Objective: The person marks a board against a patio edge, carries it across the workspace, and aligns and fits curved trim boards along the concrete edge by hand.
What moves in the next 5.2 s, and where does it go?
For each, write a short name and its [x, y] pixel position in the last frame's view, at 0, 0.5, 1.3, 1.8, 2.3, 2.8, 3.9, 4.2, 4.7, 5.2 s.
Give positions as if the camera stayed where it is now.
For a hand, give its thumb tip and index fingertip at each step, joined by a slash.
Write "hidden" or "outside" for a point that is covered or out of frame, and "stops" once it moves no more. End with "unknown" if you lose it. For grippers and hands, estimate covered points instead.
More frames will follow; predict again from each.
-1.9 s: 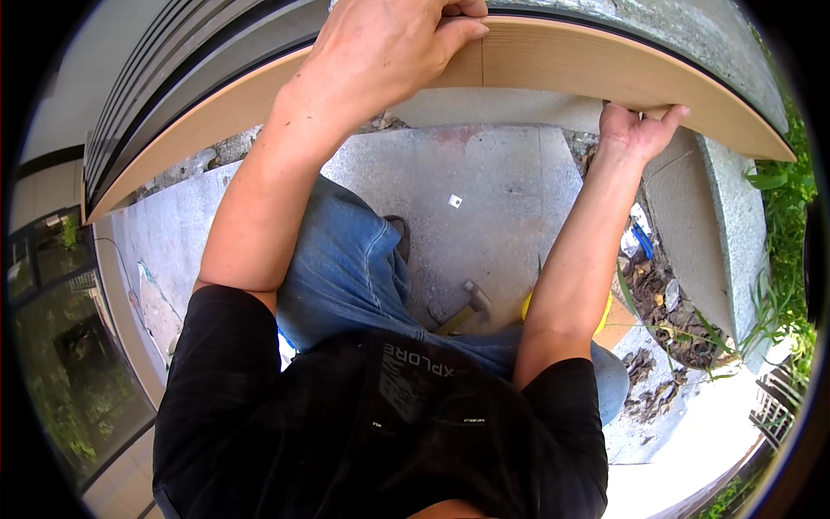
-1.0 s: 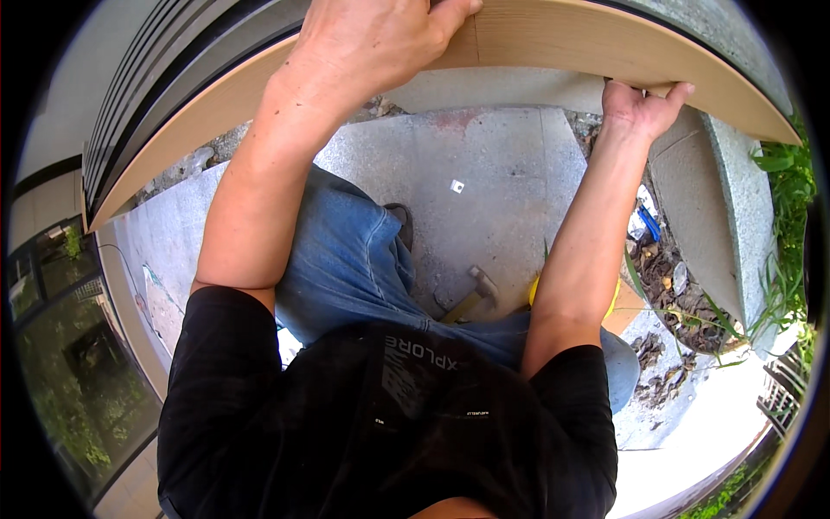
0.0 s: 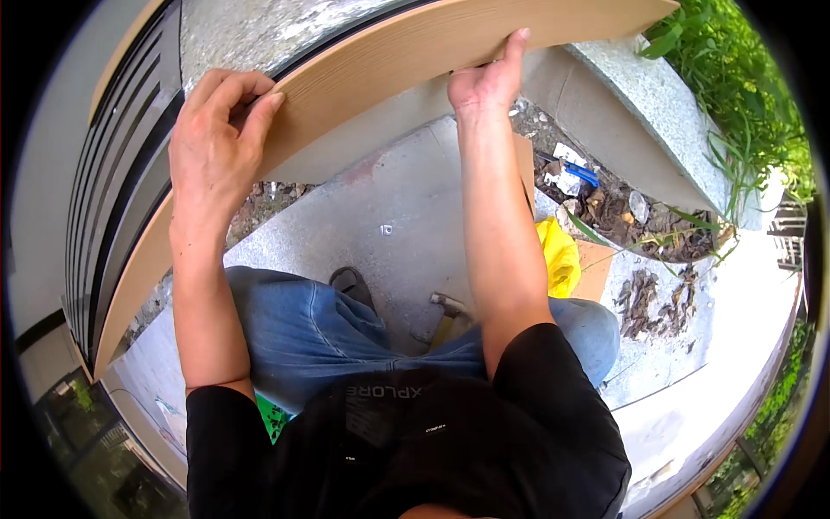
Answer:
long wood-grain trim board: [447, 36] [456, 25] [467, 11] [463, 16] [463, 21] [448, 35] [440, 35] stops
right hand: [525, 35]/[498, 17] [516, 29]/[486, 27] [504, 23]/[475, 32] [502, 25]/[473, 32] [499, 31]/[474, 37] [512, 39]/[486, 32] [531, 41]/[501, 13] stops

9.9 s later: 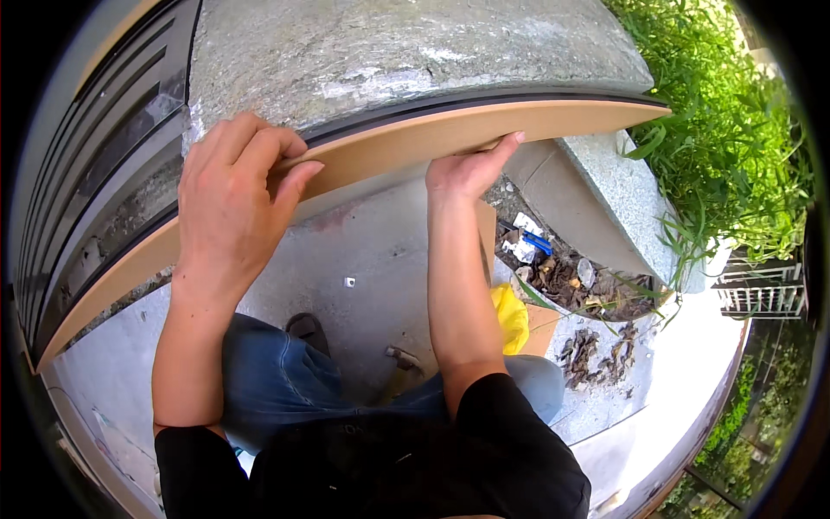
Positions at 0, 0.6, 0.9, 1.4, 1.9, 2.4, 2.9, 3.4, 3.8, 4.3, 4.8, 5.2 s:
long wood-grain trim board: [467, 126] [485, 130] [497, 148] [493, 146] [473, 130] [441, 128] [515, 146] [552, 162] [536, 168] [532, 160] [543, 166] [538, 155]
triangular board offcut: [486, 227] [486, 227] [486, 227] [486, 227] [486, 227] [486, 227] [486, 227] [479, 213] [477, 218] [536, 297] [678, 133] [628, 100]
left hand: [304, 167]/[291, 155] [315, 184]/[300, 166] [299, 175]/[290, 186] [313, 173]/[298, 174] [315, 176]/[297, 167] [302, 154]/[280, 151] [405, 213]/[417, 154] [425, 215]/[418, 192] [412, 211]/[420, 194] [408, 206]/[418, 195] [419, 208]/[424, 195] [407, 202]/[417, 191]
right hand: [523, 140]/[503, 106] [533, 146]/[506, 128] [531, 168]/[508, 154] [528, 160]/[505, 150] [525, 146]/[498, 117] [517, 130]/[487, 100] [519, 159]/[488, 126] [462, 235]/[491, 228] [483, 257]/[494, 242] [599, 318]/[599, 302] [698, 132]/[702, 159] [666, 53]/[662, 77]

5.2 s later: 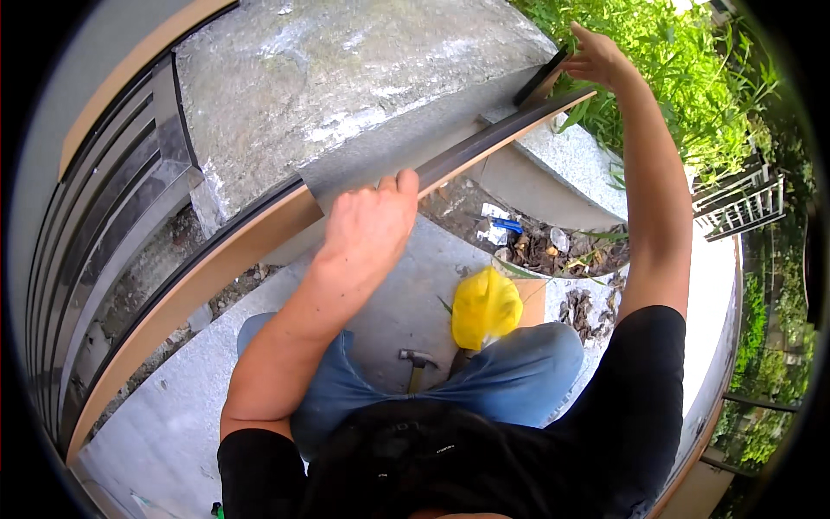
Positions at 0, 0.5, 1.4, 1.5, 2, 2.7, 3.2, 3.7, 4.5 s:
long wood-grain trim board: [477, 145] [460, 136] [433, 145] [434, 143] [430, 136] [414, 141] [397, 166] [380, 169] [402, 153]
triangular board offcut: [543, 79] [554, 64] [554, 64] [554, 64] [554, 64] [554, 64] hidden hidden hidden
left hand: [388, 207]/[394, 196] [384, 191]/[371, 171] [312, 212]/[292, 178] [318, 212]/[301, 180] [311, 196]/[298, 174] [312, 192]/[305, 180] [305, 186]/[294, 176] [300, 187]/[288, 180] [302, 200]/[292, 178]
right hand: [569, 28]/[573, 48] [502, 127]/[506, 121] [484, 123]/[488, 125] [485, 122]/[488, 123] [485, 118]/[481, 113] [476, 118]/[480, 112] [477, 124]/[485, 120] [475, 122]/[482, 126] [465, 146]/[460, 118]

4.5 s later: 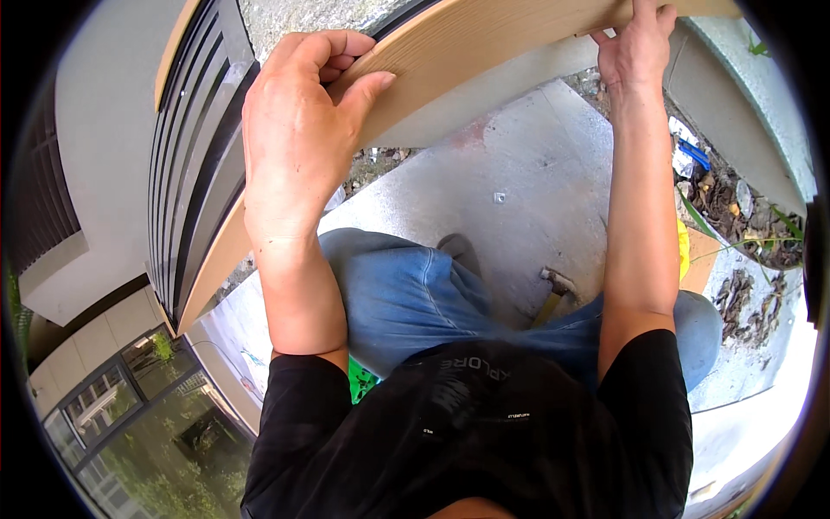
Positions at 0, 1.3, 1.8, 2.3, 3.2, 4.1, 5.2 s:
long wood-grain trim board: [545, 16] [542, 14] [463, 48] [449, 36] outside outside outside
left hand: [377, 76]/[358, 51] [378, 62]/[357, 49] [364, 60]/[341, 55] [352, 56]/[325, 54] [343, 58]/[324, 59] [339, 62]/[322, 61] [365, 66]/[349, 62]
right hand: [640, 26]/outside [684, 35]/outside outside outside outside/[644, 8] outside/[647, 8] outside/[658, 18]

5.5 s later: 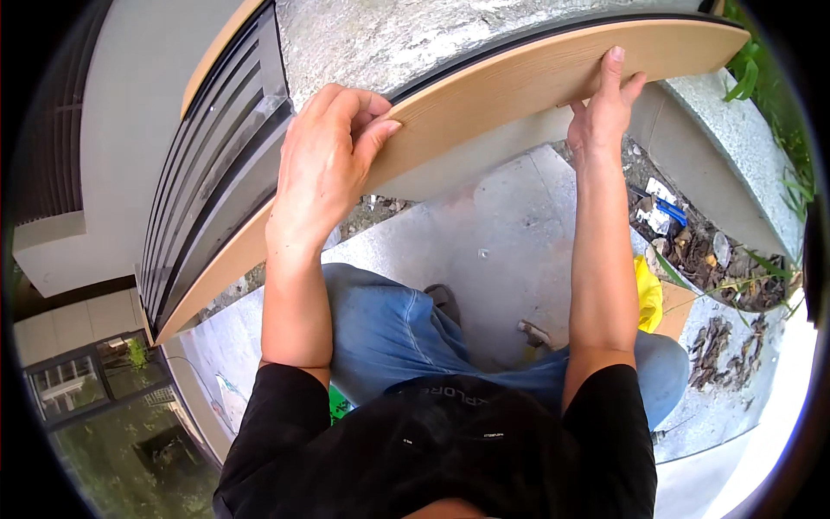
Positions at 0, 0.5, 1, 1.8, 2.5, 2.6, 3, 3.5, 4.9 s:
long wood-grain trim board: [551, 71] [556, 75] [559, 70] [575, 62] [563, 65] [568, 66] [563, 70] [558, 70] [585, 65]
right hand: [614, 48]/[639, 73] [622, 54]/[641, 70] [624, 56]/[644, 69] [623, 62]/[643, 77] [621, 58]/[639, 76] [626, 59]/[645, 76] [627, 57]/[642, 63] [625, 54]/[639, 56] [652, 79]/[614, 42]

